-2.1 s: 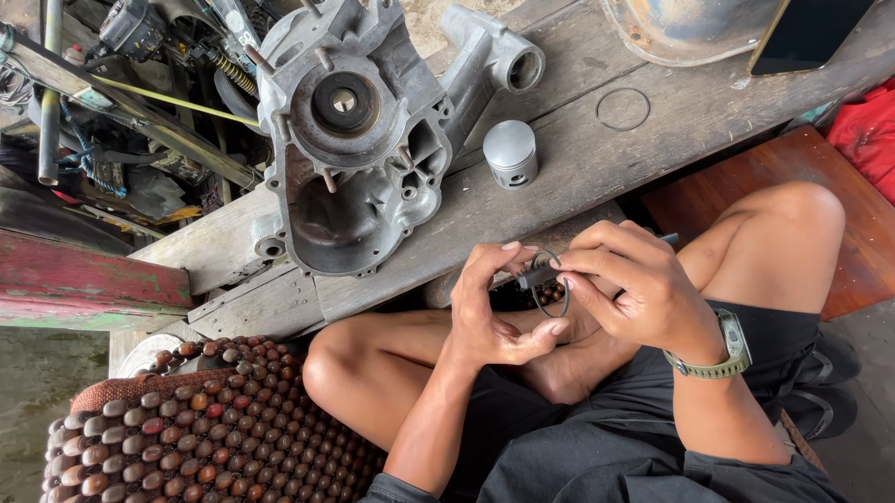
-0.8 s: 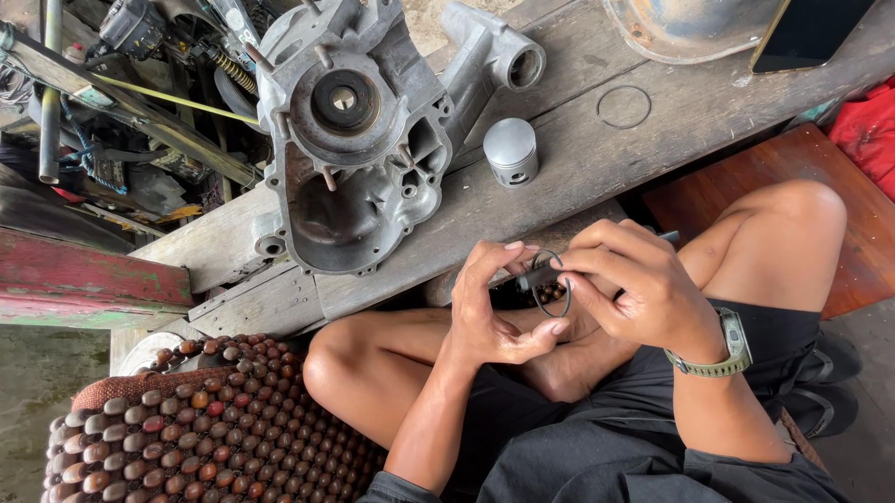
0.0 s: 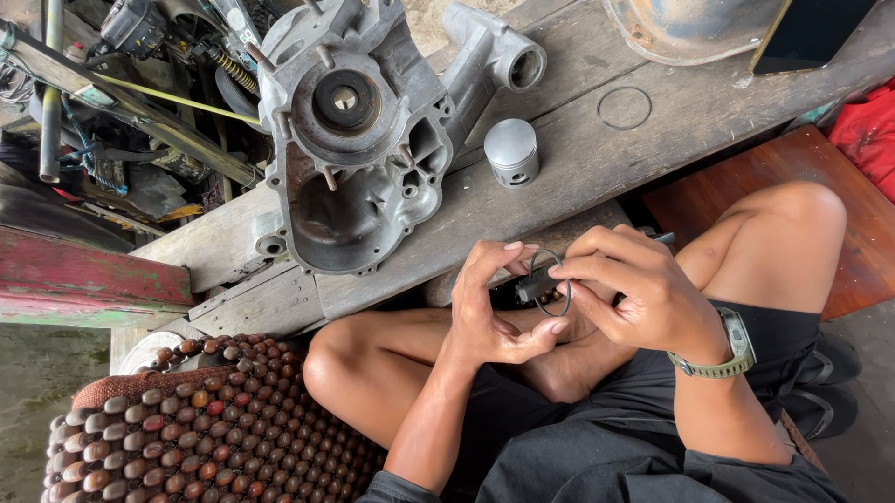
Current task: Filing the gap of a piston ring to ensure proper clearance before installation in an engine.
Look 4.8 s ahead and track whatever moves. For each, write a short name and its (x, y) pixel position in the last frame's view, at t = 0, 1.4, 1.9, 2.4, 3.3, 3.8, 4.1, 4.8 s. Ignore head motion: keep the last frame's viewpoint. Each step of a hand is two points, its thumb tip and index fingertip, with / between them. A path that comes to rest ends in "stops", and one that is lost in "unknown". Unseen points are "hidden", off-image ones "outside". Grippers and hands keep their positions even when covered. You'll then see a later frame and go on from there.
thin metal piston ring: (550, 284) (541, 254) (533, 230) (543, 234) (555, 236) (548, 238) stops
dark flat metal file: (537, 285) hidden hidden hidden hidden hidden (530, 227) (529, 231)
left hand: (566, 315)/(518, 242) (419, 471)/(434, 465) unknown
right hand: (566, 277)/(558, 283) (570, 238)/(551, 223) (558, 210)/(543, 190) (562, 212)/(552, 194) (578, 216)/(562, 199) (568, 222)/(557, 202) (556, 223)/(551, 213) (554, 224)/(549, 221)

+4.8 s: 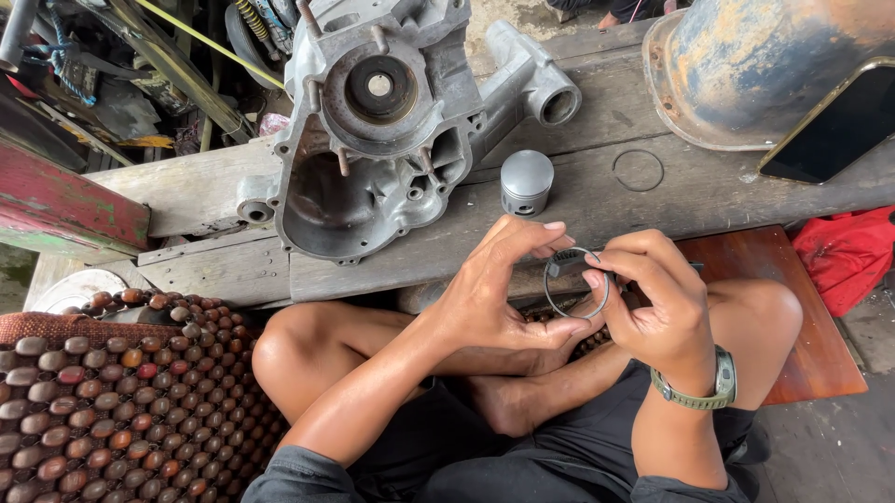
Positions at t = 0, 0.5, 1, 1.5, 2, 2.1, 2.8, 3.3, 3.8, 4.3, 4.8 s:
left hand: (585, 317)/(558, 223) (586, 317)/(563, 226) (587, 320)/(566, 230) (586, 320)/(565, 230) (588, 318)/(565, 230) (588, 318)/(565, 230) (590, 317)/(567, 229) (591, 318)/(569, 229) (591, 318)/(567, 230) (593, 314)/(565, 226) (599, 315)/(578, 226)

